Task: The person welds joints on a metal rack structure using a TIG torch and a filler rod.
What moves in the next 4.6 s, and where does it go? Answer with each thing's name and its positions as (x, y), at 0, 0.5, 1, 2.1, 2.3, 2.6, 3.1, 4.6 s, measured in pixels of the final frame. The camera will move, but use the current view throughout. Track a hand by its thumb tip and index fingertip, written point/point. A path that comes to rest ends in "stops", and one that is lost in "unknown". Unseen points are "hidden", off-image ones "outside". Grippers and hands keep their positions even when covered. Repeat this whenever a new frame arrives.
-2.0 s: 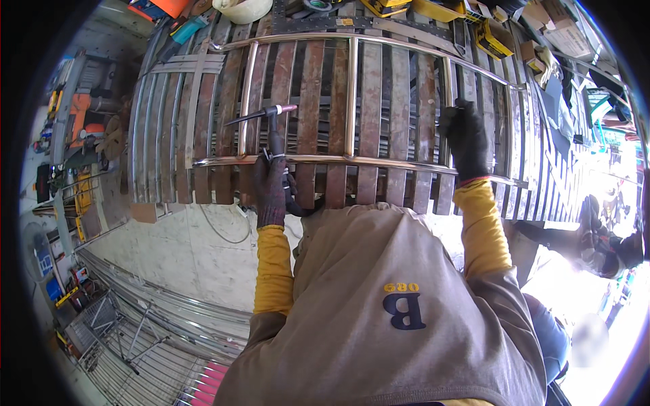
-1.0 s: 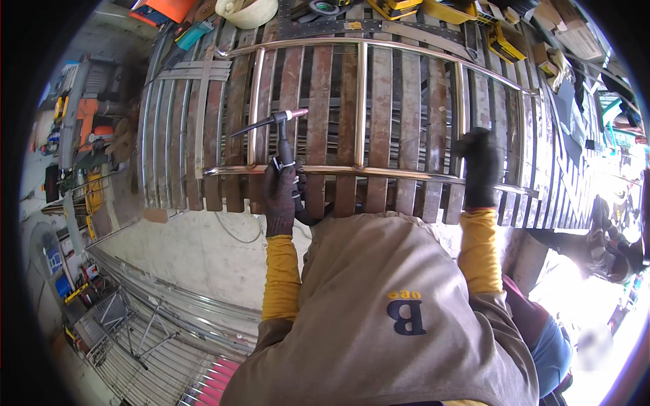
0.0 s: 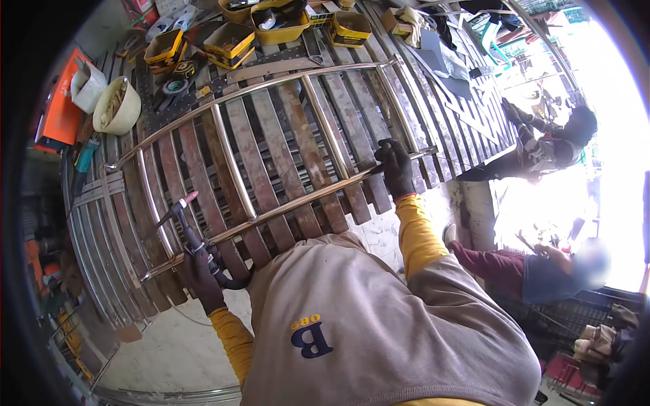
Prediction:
right hand: (386, 146)/(379, 144) (401, 143)/(392, 137) (389, 139)/(378, 134) (388, 138)/(379, 134) (390, 138)/(380, 133) (377, 128)/(367, 122) (307, 67)/(297, 67) (309, 73)/(301, 70)

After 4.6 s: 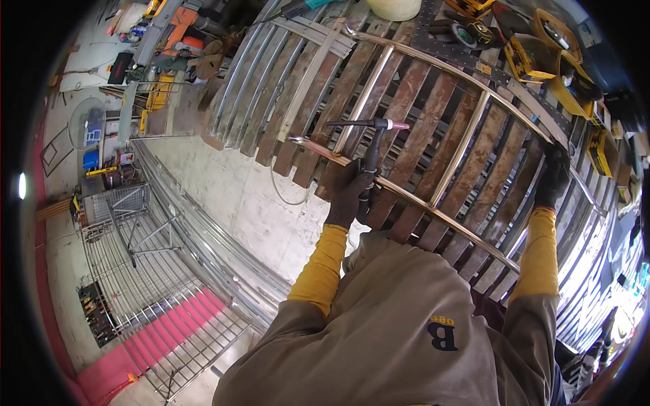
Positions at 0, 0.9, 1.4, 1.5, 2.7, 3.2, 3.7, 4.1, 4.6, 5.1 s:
TIG welding torch with pink nozzle: (373, 150) (374, 149) (371, 150) (371, 150) (360, 116) (451, 119) (457, 121) (455, 119) stops
thin metal filler rod: hidden hidden hidden hidden (561, 135) (544, 98) (543, 91) (542, 83) stops
left hand: (369, 175)/(373, 168) (369, 176)/(372, 166) (367, 177)/(370, 167) (367, 176)/(370, 167) (356, 149)/(340, 107) (457, 136)/(433, 120) (464, 137)/(440, 121) (464, 133)/(438, 119) (463, 140)/(439, 120) (464, 142)/(440, 117)
right hand: (559, 154)/(555, 142) (559, 154)/(555, 143) (557, 154)/(554, 143) (557, 154)/(553, 143) (551, 135)/(539, 125) (515, 87)/(501, 93) (510, 88)/(496, 88) (504, 84)/(494, 81) stops

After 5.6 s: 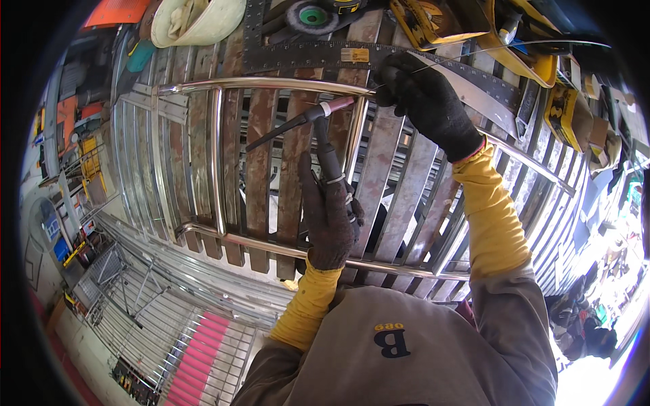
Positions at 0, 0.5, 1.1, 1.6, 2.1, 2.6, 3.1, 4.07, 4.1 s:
thin metal filler rod: (462, 55) (463, 53) (456, 53) (460, 56) (466, 58) (467, 60) (469, 73) (469, 81) (473, 82)
left hand: (346, 189)/(319, 160) (344, 192)/(337, 170) (344, 187)/(315, 158) (348, 191)/(326, 166) (347, 185)/(313, 157) (342, 189)/(311, 160) (342, 185)/(308, 152) (336, 185)/(313, 154) (338, 183)/(316, 153)
right hand: (388, 79)/(377, 65) (390, 75)/(375, 62) (384, 88)/(374, 66) (384, 79)/(373, 65) (392, 93)/(381, 73) (390, 78)/(378, 69) (402, 80)/(393, 76) (396, 88)/(394, 78) (397, 91)/(397, 77)

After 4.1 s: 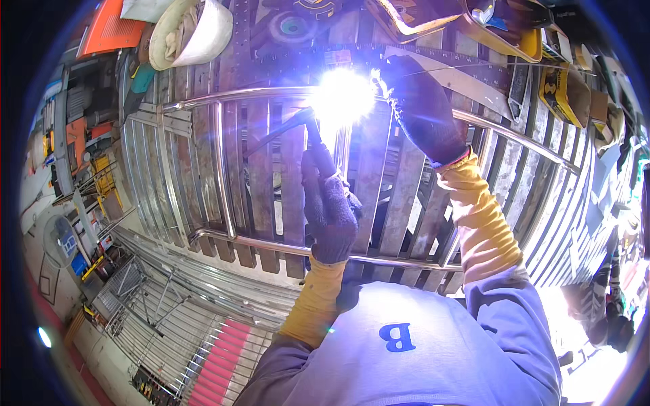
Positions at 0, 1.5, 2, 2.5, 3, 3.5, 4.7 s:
TIG welding torch with pink nozzle: (319, 152) (314, 153) (314, 151) (313, 150) (314, 150) (313, 151) (265, 154)
left hand: (331, 181)/(309, 155) (328, 182)/(304, 157) (330, 182)/(296, 157) (326, 180)/(296, 156) (328, 181)/(306, 155) (323, 179)/(295, 156) (274, 190)/(250, 158)

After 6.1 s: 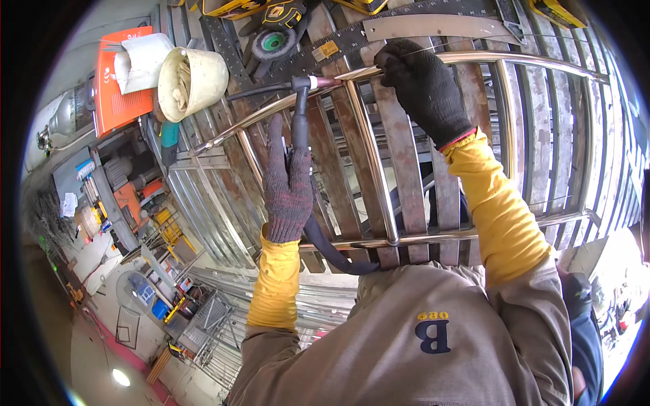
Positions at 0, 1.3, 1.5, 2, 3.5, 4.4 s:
thin metal filler rod: (447, 44) (452, 37) (448, 36) (447, 62) (448, 40) (448, 51)
left hand: (302, 152)/(276, 122) (308, 151)/(291, 116) (309, 150)/(291, 115) (301, 152)/(277, 121) (304, 149)/(278, 118) (305, 149)/(286, 118)
right hand: (382, 59)/(379, 59) (383, 58)/(378, 55) (392, 61)/(381, 58) (387, 69)/(389, 68) (387, 63)/(391, 66) (388, 76)/(387, 68)

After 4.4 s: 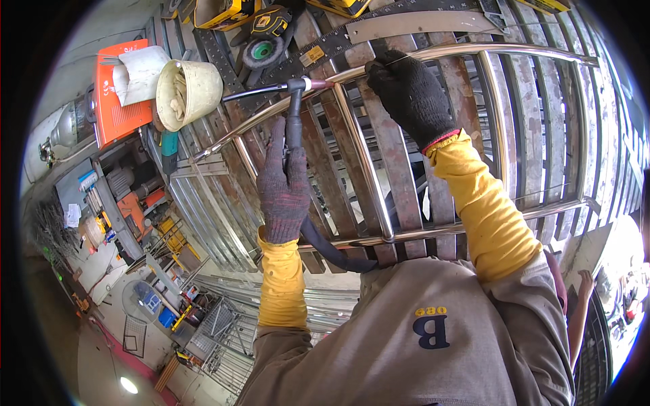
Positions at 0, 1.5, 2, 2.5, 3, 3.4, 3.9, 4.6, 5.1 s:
thin metal filler rod: (432, 47) (440, 76) (445, 86) (444, 87) (442, 88) (443, 89) (446, 94) (433, 89) (431, 90)
right hand: (374, 76)/(373, 69) (372, 79)/(370, 84) (379, 77)/(368, 84) (377, 81)/(367, 80) (379, 78)/(367, 87) (386, 80)/(372, 85) (382, 81)/(370, 86) (379, 79)/(368, 81) (380, 78)/(363, 80)

